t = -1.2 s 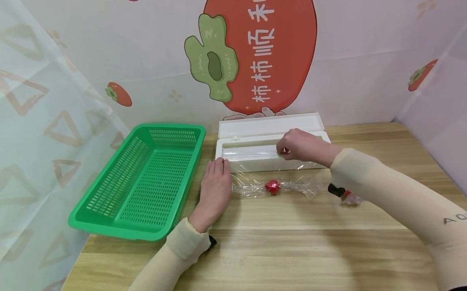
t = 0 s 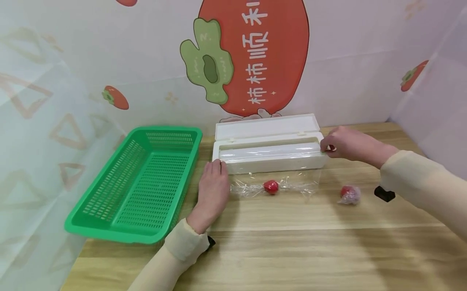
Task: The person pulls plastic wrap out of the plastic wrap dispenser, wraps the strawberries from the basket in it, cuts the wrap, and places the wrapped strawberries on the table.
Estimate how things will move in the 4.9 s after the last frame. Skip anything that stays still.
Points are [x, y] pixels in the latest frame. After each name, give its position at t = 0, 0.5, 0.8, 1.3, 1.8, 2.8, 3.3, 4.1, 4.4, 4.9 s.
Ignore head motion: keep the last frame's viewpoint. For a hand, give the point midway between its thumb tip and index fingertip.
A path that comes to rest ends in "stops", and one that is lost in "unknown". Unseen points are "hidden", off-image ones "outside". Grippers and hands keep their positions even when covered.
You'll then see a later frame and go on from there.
left hand: [217, 168] [216, 169] [216, 172] [216, 172] [240, 179] [265, 190] [265, 190] [265, 195] stops
right hand: [325, 153] [322, 154] [322, 154] [323, 152] [308, 161] [269, 189] [268, 187] [268, 192] stops

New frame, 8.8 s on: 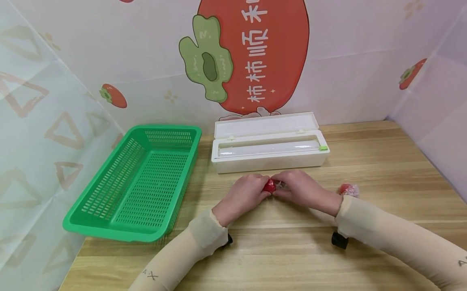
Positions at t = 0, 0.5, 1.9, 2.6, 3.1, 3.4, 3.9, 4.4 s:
red strawberry: [270, 186] [271, 184] [268, 175] [266, 174] [264, 176] stops
clear plastic wrap sheet: [273, 186] [273, 184] [270, 176] [266, 181] stops
left hand: [266, 190] [266, 190] [257, 177] [258, 178] [260, 177] [262, 176] [266, 177] [267, 177]
right hand: [267, 189] [268, 187] [265, 179] [263, 178] stops

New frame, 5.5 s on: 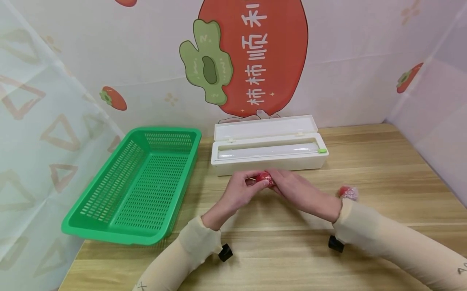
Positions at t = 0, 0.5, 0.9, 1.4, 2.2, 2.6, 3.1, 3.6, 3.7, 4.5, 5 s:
left hand: [266, 179] [266, 179] [265, 179] [260, 176] [260, 173] [263, 171] [263, 170] [264, 170] [264, 170] [264, 171] [262, 176]
right hand: [262, 181] [263, 185] [265, 187] [269, 178] [268, 176] [269, 174] [269, 173] [269, 173] [269, 173] [267, 174] [264, 177]

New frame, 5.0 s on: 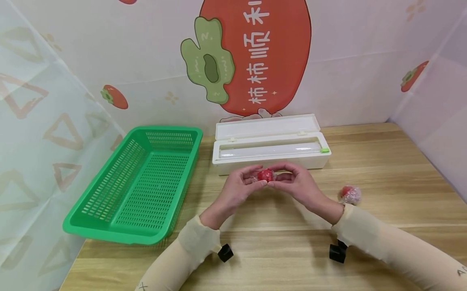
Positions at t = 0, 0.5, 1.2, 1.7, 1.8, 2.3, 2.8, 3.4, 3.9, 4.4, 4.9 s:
red strawberry: [266, 175] [267, 175] [267, 180] [265, 183] [265, 183] [268, 185] [268, 186] [273, 188] [292, 194] [323, 196] [322, 202]
clear plastic wrap sheet: [266, 176] [267, 175] [267, 180] [267, 183] [267, 183] [270, 185] [270, 186] [275, 188] [294, 194] [325, 196] [323, 202]
left hand: [264, 176] [259, 177] [260, 178] [257, 178] [258, 179] [264, 184] [264, 185] [270, 189] [261, 183] [233, 159] [226, 163]
right hand: [266, 177] [267, 177] [267, 182] [265, 184] [266, 183] [267, 187] [270, 186] [272, 188] [291, 196] [323, 198] [323, 203]

